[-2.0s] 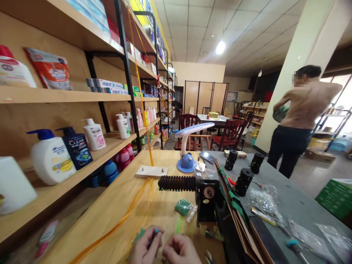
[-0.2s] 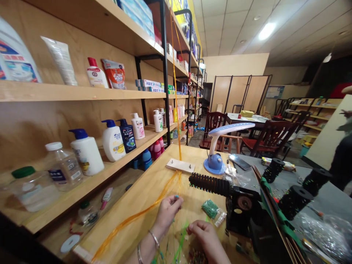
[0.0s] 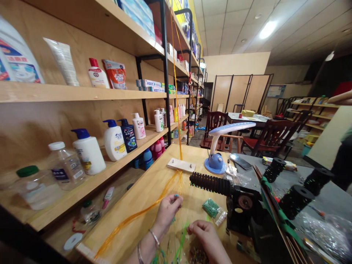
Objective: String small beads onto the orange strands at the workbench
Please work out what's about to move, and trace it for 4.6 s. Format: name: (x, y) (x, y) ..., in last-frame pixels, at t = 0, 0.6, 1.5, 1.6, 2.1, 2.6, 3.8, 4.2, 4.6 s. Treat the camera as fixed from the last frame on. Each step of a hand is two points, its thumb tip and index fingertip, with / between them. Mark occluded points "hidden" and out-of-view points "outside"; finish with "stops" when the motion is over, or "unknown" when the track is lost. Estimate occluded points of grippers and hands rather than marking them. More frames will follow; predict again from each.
thin strand with small beads: (186, 228) (185, 220) (189, 232) (189, 232) (186, 234) (186, 231) (188, 230) (189, 222) (196, 228)
left hand: (185, 196)/(181, 203) (189, 216)/(187, 221) (166, 230)/(170, 229) (166, 231)/(170, 229) (171, 227)/(173, 231) (185, 227)/(182, 231) (188, 230)/(187, 235) (192, 220)/(188, 226) (193, 234)/(193, 225)
right hand: (188, 223)/(187, 233) (188, 222)/(184, 222) (188, 226)/(192, 236) (188, 226)/(192, 237) (186, 230)/(190, 240) (185, 235)/(188, 241) (188, 229)/(187, 235) (195, 225)/(190, 220) (200, 221)/(200, 229)

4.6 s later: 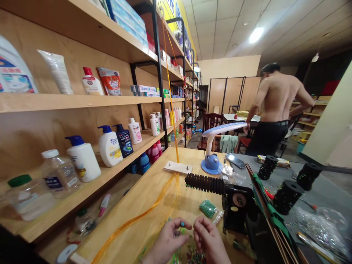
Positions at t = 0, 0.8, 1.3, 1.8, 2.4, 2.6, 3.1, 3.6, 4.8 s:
left hand: (189, 235)/(190, 226) (190, 233)/(187, 231) (193, 236)/(190, 239) (187, 226)/(183, 225) (188, 227)/(184, 225) (188, 227)/(184, 226) (189, 231)/(186, 229) (191, 236)/(184, 232) (185, 223)/(185, 221)
right hand: (196, 221)/(196, 229) (198, 219)/(199, 229) (201, 220)/(202, 228) (194, 226)/(193, 235) (191, 227)/(192, 236) (190, 229)/(192, 238) (189, 230)/(191, 239) (187, 231)/(187, 233) (192, 221)/(196, 230)

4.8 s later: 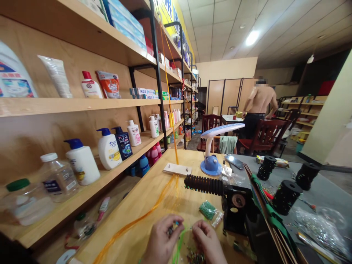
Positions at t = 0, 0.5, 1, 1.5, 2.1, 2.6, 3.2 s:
thin strand with small beads: (188, 229) (191, 227) (189, 228) (191, 229) (190, 228) (190, 222) (190, 230)
left hand: (184, 225)/(185, 223) (191, 228)/(191, 224) (189, 227)/(190, 226) (191, 228)/(191, 229) (189, 229)/(190, 232) (188, 222)/(183, 228) (190, 229)/(192, 234)
right hand: (192, 223)/(196, 232) (191, 226)/(192, 226) (187, 227)/(189, 234) (191, 228)/(191, 236) (191, 226)/(191, 234) (198, 220)/(198, 228) (192, 225)/(192, 235)

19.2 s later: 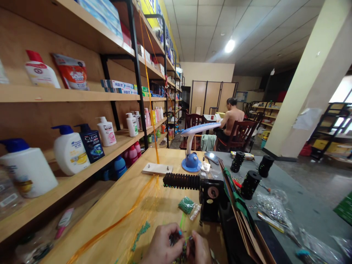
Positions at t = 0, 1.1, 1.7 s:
right hand: (190, 233)/(187, 243) (196, 228)/(189, 246) unknown

